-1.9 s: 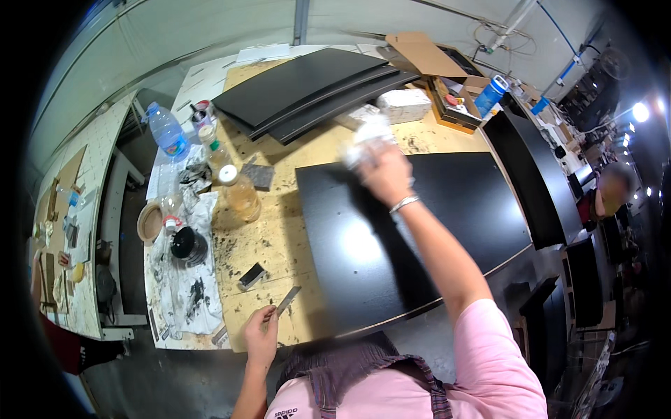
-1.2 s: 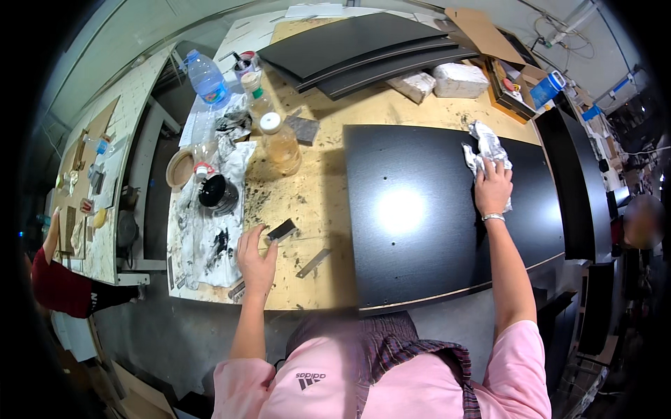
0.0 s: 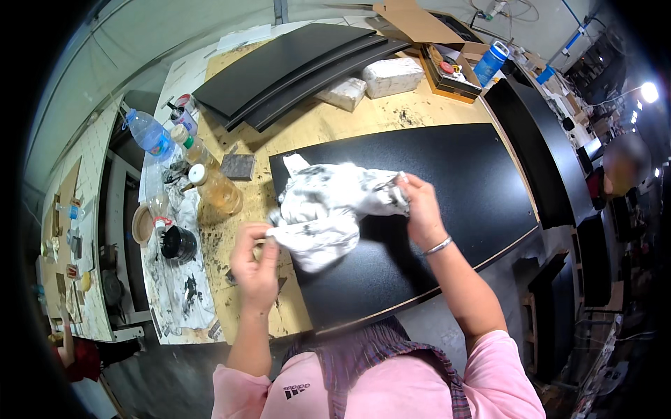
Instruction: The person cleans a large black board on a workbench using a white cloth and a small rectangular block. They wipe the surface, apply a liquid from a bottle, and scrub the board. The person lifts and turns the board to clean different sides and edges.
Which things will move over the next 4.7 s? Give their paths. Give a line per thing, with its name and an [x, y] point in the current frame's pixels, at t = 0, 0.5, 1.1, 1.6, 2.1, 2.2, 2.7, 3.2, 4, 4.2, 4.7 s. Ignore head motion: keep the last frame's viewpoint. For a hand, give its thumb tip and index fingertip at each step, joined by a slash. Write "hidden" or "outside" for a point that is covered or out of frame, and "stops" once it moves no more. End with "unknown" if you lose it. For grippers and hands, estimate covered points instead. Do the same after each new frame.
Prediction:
stained white cloth: [330, 207] [326, 224] [341, 266] [343, 258] [295, 292] [295, 296] [289, 296] [280, 288] [272, 280] [267, 280] [263, 280]
white-capped bottle of amber liquid: [216, 190] [216, 190] [216, 190] [216, 190] [216, 190] [216, 190] [216, 190] [217, 190] [256, 187] [255, 173] [244, 184]
left hand: [274, 238]/[274, 237] [253, 241]/[259, 233] [289, 265]/[273, 250] [291, 270]/[298, 268] [248, 288]/[261, 278] [264, 303]/[272, 285] [255, 312]/[256, 289] [240, 289]/[241, 272] [232, 269]/[233, 258] [229, 271]/[230, 260] [228, 277]/[230, 266]
right hand: [395, 178]/[385, 180] [338, 264]/[336, 238] [387, 191]/[377, 189] [378, 202]/[379, 189] [300, 258]/[297, 249] [292, 271]/[289, 270] [239, 199]/[240, 183] [210, 206]/[207, 190] [246, 236]/[245, 232] [242, 228]/[244, 221] [229, 228]/[227, 224]

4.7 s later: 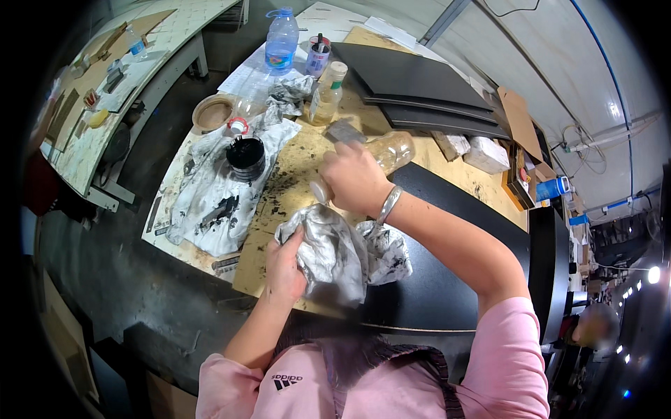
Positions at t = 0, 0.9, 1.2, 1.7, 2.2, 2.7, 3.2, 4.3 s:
stained white cloth: [338, 251] [420, 206] [394, 175] [396, 180] [467, 226] [504, 231] [471, 200] [413, 300]
large black board: [446, 257] [444, 263] [438, 263] [451, 263] [455, 264] [456, 262] [468, 267] [450, 270]
white-capped bottle of amber liquid: [375, 161] [322, 147] stops
left hand: [302, 228]/[308, 218] [426, 192]/[431, 185] [423, 197]/[437, 189] [419, 186]/[430, 178] [474, 246]/[485, 240] [509, 272]/[517, 256] [486, 221]/[485, 200] [406, 341]/[430, 333]
right hand: [333, 186]/[332, 180] [479, 217]/[491, 208] [503, 259]/[512, 255] [500, 259]/[511, 254] [499, 259]/[509, 254] [521, 282]/[516, 286] [521, 282]/[514, 288] [463, 333]/[470, 318]

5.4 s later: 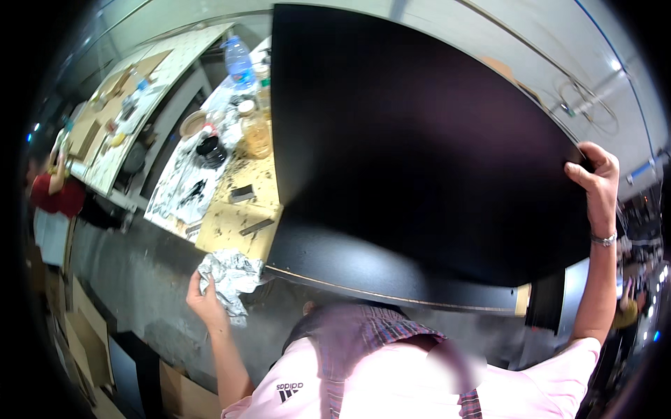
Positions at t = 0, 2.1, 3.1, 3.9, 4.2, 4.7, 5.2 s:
stained white cloth: [233, 279] [271, 277] [234, 262] [288, 217] [413, 218] [419, 218] [419, 216]
large black board: [419, 152] [392, 223] [377, 204] stops
small rectangular sanding block: [242, 194] [242, 194] [242, 194] [242, 194] [249, 188] [277, 182] [317, 116]
left hand: [212, 274]/[207, 264] [279, 255]/[268, 256] [206, 236]/[220, 228] [225, 195]/[231, 180] [245, 200]/[239, 188] [277, 194]/[276, 175] [315, 128]/[316, 116]
right hand: [566, 166]/[572, 154] [513, 243]/[517, 244] [301, 155]/[306, 137] [315, 196]/[314, 178] [426, 228]/[433, 205] [406, 242]/[418, 219] [403, 243]/[416, 219]

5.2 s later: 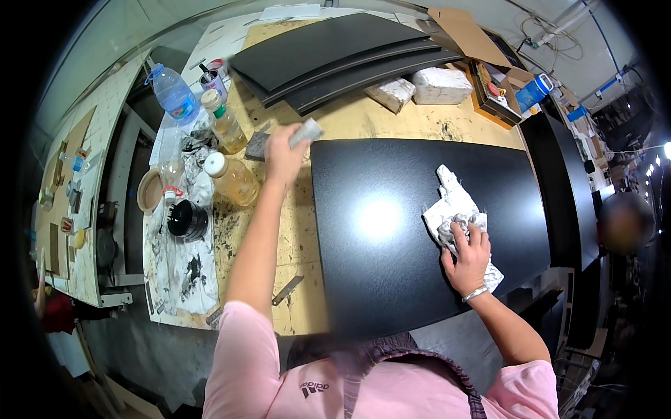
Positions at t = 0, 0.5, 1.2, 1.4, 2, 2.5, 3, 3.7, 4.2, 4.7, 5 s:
stained white cloth: [457, 220] [458, 220] [535, 211] [539, 221] [535, 226] [479, 244] [475, 235] [473, 236] [472, 236] [471, 238] [470, 241]
small rectangular sanding block: [305, 133] [303, 123] [312, 329] [324, 321] [296, 286] [311, 362] [307, 161] [308, 205] [286, 141] [313, 305] [303, 343]
left hand: [308, 149]/[303, 133] [304, 134]/[299, 119] [314, 339]/[307, 317] [329, 330]/[320, 311] [303, 292]/[290, 274] [312, 368]/[305, 351] [304, 172]/[298, 155] [307, 216]/[306, 194] [294, 147]/[285, 135] [312, 317]/[306, 299] [314, 352]/[301, 342]
right hand: [448, 251]/[456, 226] [446, 252]/[455, 227] [526, 224]/[538, 213] [533, 226]/[543, 217] [529, 233]/[535, 219] [459, 250]/[460, 235] [454, 262]/[453, 242] [455, 261]/[455, 241] [454, 261]/[453, 241] [452, 259]/[453, 241] [453, 255]/[451, 237]

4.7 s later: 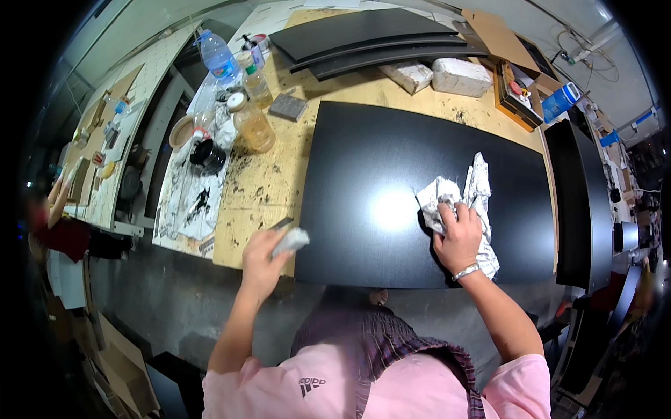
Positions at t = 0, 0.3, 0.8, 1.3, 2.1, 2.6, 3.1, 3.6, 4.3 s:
stained white cloth: [459, 205] [458, 209] [459, 209] [472, 242] [313, 254] [291, 220] [319, 211] stops
small rectangular sanding block: [290, 242] [272, 276] [322, 283] [432, 297] [508, 251] [510, 254] [515, 261] [375, 110] [414, 108]
left hand: [287, 253]/[285, 234] [280, 288]/[269, 274] [334, 290]/[322, 286] [416, 298]/[432, 289] [318, 279]/[319, 266] [287, 242]/[286, 229] [326, 236]/[329, 223] [328, 249]/[328, 235] [323, 250]/[324, 237]
right hand: [440, 229]/[441, 207] [441, 226]/[440, 204] [437, 222]/[437, 204] [447, 294]/[426, 278] [515, 253]/[512, 245] [519, 258]/[516, 245] [522, 263]/[521, 255] [371, 112]/[380, 108] [413, 117]/[420, 117]

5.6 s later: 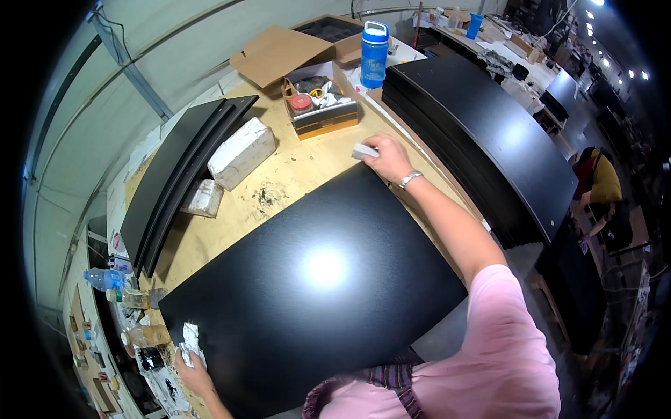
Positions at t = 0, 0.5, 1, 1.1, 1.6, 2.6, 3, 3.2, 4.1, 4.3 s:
stained white cloth: [191, 346] [187, 344] [179, 341] [180, 329] [187, 337] [197, 371] [191, 388] [191, 388] [229, 401] [388, 381]
small rectangular sanding block: [365, 152] [442, 243] [479, 288] [460, 312] [445, 319] outside [203, 404] [177, 364] hidden hidden
left hand: [190, 354]/[178, 350] [186, 352]/[174, 349] [179, 347]/[169, 344] [179, 347]/[168, 344] [186, 345]/[173, 339] [201, 376]/[186, 359] [203, 410]/[192, 395] [181, 370]/[174, 363] [176, 367]/[173, 360] [173, 366]/[173, 360]
right hand: [366, 154]/[366, 146] [445, 249]/[436, 237] [476, 296]/[481, 285] [449, 319]/[456, 309] [440, 323]/[449, 317] outside [209, 411]/[207, 392] [209, 383]/[197, 361] [265, 402]/[247, 394] [389, 375]/[397, 365]

